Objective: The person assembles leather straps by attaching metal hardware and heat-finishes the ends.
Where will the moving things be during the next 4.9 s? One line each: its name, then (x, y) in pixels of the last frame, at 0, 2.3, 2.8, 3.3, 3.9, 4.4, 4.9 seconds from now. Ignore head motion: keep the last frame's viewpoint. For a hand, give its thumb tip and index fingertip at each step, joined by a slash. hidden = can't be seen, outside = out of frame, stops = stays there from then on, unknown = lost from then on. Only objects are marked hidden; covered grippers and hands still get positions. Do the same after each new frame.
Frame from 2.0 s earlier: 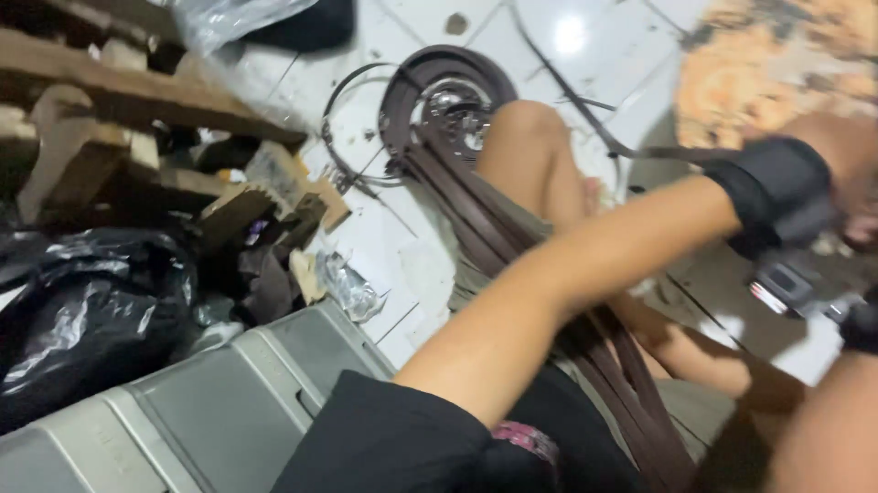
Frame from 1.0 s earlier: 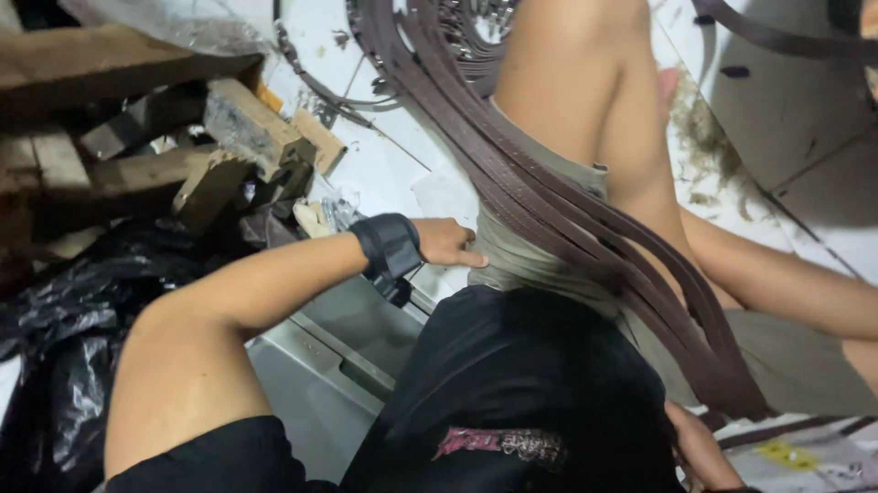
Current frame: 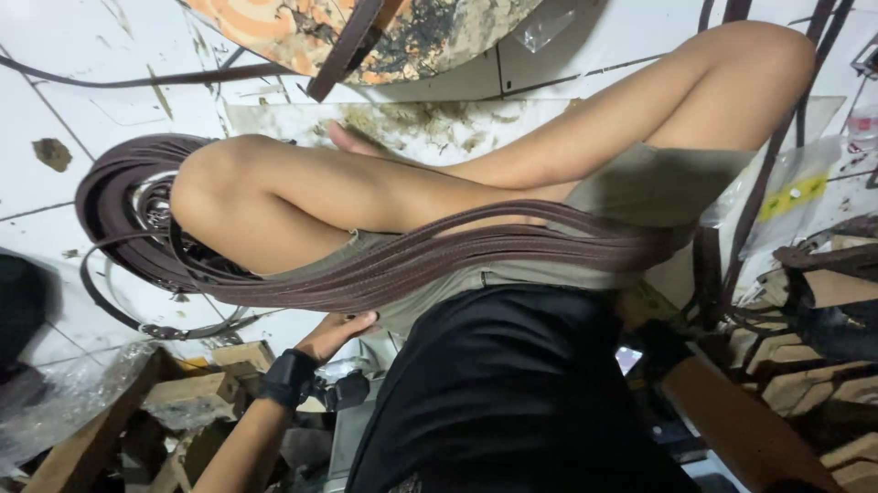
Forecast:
green lighter: hidden (719, 121) (831, 83) outside (704, 78) (684, 100) (653, 114)
brown leather strap with metal clasp: (219, 74) (219, 74) outside (391, 136) (577, 91) (537, 78) (523, 79)
right hand: (603, 280)/(593, 275) (783, 157)/(784, 115) (693, 137)/(699, 115) outside (740, 25)/(687, 67) (707, 49)/(676, 82) (673, 69)/(644, 114)

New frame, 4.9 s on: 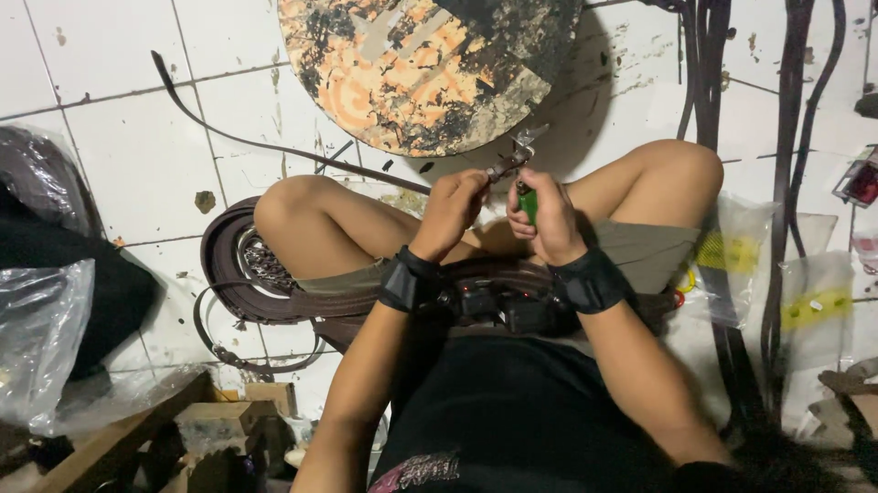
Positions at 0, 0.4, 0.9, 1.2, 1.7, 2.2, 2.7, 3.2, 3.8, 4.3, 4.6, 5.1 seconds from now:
green lighter: (528, 204) (516, 189) (515, 189) (523, 192) (580, 219) (571, 232) (565, 224) (563, 224) (561, 225) (561, 227) (560, 227) (568, 228)
brown leather strap with metal clasp: (398, 182) (401, 177) (402, 181) (407, 184) (430, 208) (438, 207) (439, 206) (438, 208) (439, 207) (439, 210) stops
left hand: (479, 175)/(483, 197) (474, 160)/(475, 184) (476, 160)/(474, 184) (488, 160)/(486, 186) (540, 176)/(532, 201) (552, 187)/(538, 210) (547, 185)/(539, 209) (542, 185)/(537, 209) (544, 189)/(540, 209) (546, 192)/(540, 211) stops
right hand: (532, 171)/(520, 204) (514, 159)/(509, 191) (513, 161)/(508, 191) (523, 164)/(518, 194) (591, 188)/(573, 216) (581, 207)/(560, 224) (574, 200)/(556, 217) (577, 195)/(554, 215) (568, 201)/(553, 223) (566, 202)/(553, 224) (568, 203)/(552, 225) (577, 196)/(557, 223)

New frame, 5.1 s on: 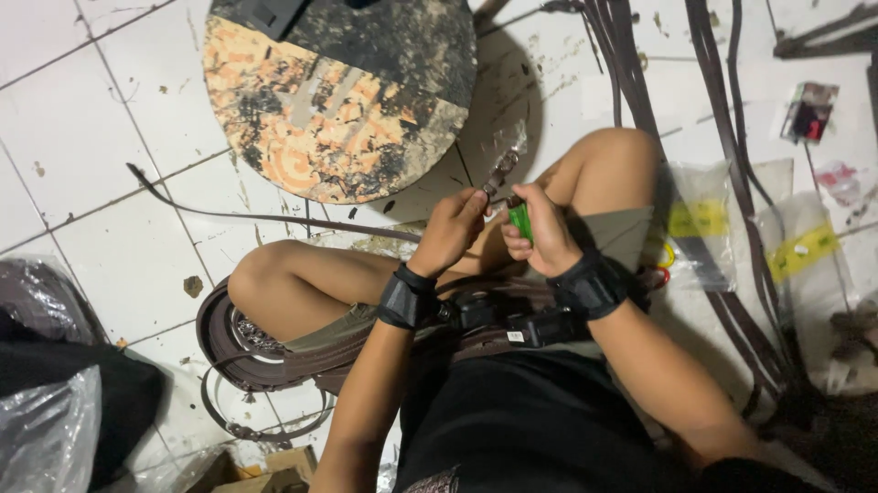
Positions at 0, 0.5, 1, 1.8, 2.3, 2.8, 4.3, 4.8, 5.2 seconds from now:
green lighter: (520, 219) (522, 196) (525, 189) (506, 208) (507, 207) (508, 183) (504, 200) (495, 195) (494, 196)
brown leather strap with metal clasp: (392, 234) (385, 233) (387, 235) (380, 238) (380, 239) (380, 238) (360, 229) stops
left hand: (481, 193)/(484, 215) (474, 194)/(476, 218) (474, 196)/(485, 208) (468, 186)/(473, 173) (471, 188)/(476, 179) (470, 191)/(479, 197) (435, 185)/(455, 204) stops
right hand: (519, 187)/(508, 217) (500, 198)/(497, 212) (506, 188)/(510, 206) (505, 179)/(496, 210) (505, 181)/(496, 209) (492, 186)/(501, 197) (499, 169)/(492, 200) (497, 168)/(488, 185) (493, 168)/(483, 192)

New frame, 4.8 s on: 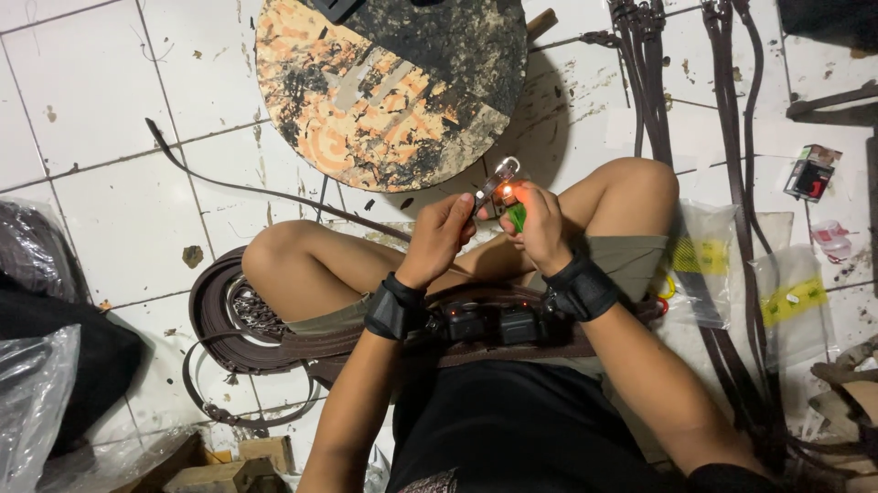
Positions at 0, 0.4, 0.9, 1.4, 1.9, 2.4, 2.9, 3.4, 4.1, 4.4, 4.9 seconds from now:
green lighter: (516, 214) (512, 215) (518, 206) (522, 199) (544, 211) (519, 218) (541, 205) (543, 211) (724, 140) (569, 189) (363, 250)
brown leather strap with metal clasp: (381, 227) (380, 228) (381, 226) (382, 226) (381, 229) (381, 229) (377, 230) (373, 212) (387, 197) (371, 190) (393, 170)
left hand: (467, 197)/(482, 219) (463, 197)/(479, 220) (463, 204)/(461, 233) (465, 203)/(470, 229) (475, 201)/(476, 193) (480, 205)/(479, 189) (481, 214)/(483, 196) (493, 229)/(491, 203) (397, 198)/(390, 207) (368, 179)/(372, 196) (375, 160)/(384, 187)
right hand: (522, 188)/(510, 203) (519, 187)/(505, 209) (497, 209)/(491, 212) (509, 200)/(507, 210) (556, 175)/(539, 198) (528, 190)/(512, 209) (534, 199)/(530, 189) (532, 207)/(532, 194) (712, 128)/(718, 134) (592, 155)/(594, 145) (454, 197)/(443, 161)

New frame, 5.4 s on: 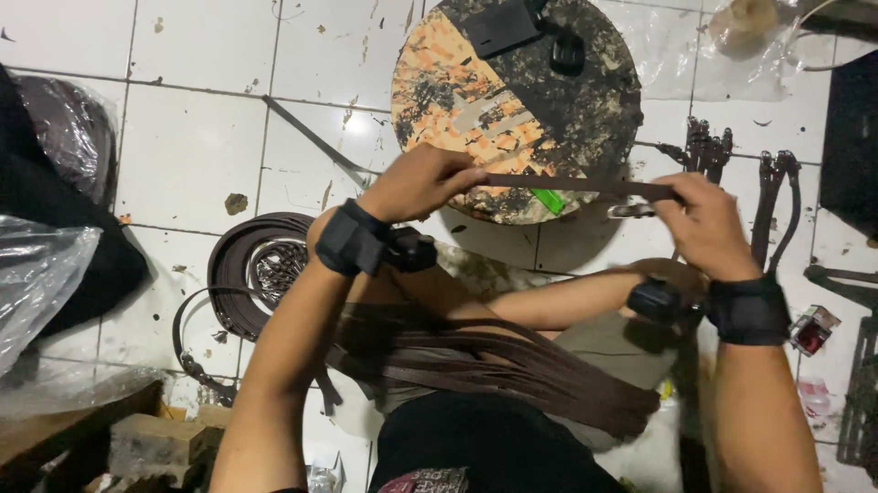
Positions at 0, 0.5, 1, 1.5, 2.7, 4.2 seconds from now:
green lighter: (546, 199) (546, 199) (546, 199) (546, 199) (553, 150) (619, 249)
brown leather strap with metal clasp: (514, 181) (616, 222) (683, 227) (725, 238) (523, 251) (627, 264)
left hand: (481, 169)/(472, 182) (508, 206)/(497, 207) (451, 211)/(441, 215) (422, 195)/(428, 187) (489, 195)/(491, 194) (499, 150)/(501, 152)
right hand: (659, 203)/(655, 186) (665, 237)/(664, 199) (717, 228)/(702, 233) (760, 240)/(738, 247) (549, 173)/(561, 148) (552, 282)/(569, 243)

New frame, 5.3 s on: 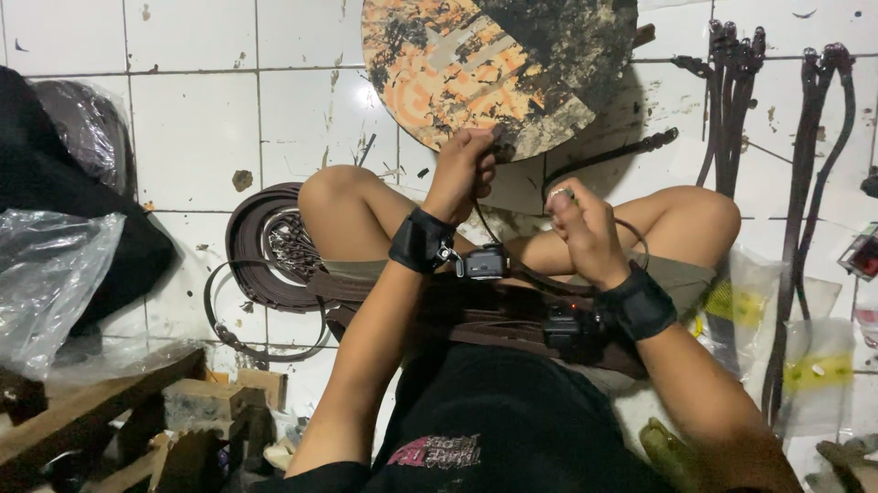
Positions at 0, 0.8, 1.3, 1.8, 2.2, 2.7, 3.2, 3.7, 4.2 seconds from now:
green lighter: (564, 199) (558, 212) (552, 197) (553, 193) (568, 174) (567, 175) (570, 175) (570, 175) (581, 175)
left hand: (487, 135)/(486, 138) (521, 177)/(521, 183) (525, 176)/(522, 187) (522, 172)/(519, 184) (525, 178)/(526, 192) (521, 174)/(529, 197) (523, 175)/(532, 197) (522, 175)/(531, 197) (538, 171)/(538, 197)
right hand: (559, 197)/(554, 211) (561, 184)/(549, 212) (558, 173)/(546, 188) (558, 161)/(547, 186) (543, 172)/(542, 182) (544, 172)/(539, 178) (547, 172)/(542, 178) (547, 171)/(541, 179) (555, 173)/(555, 174)

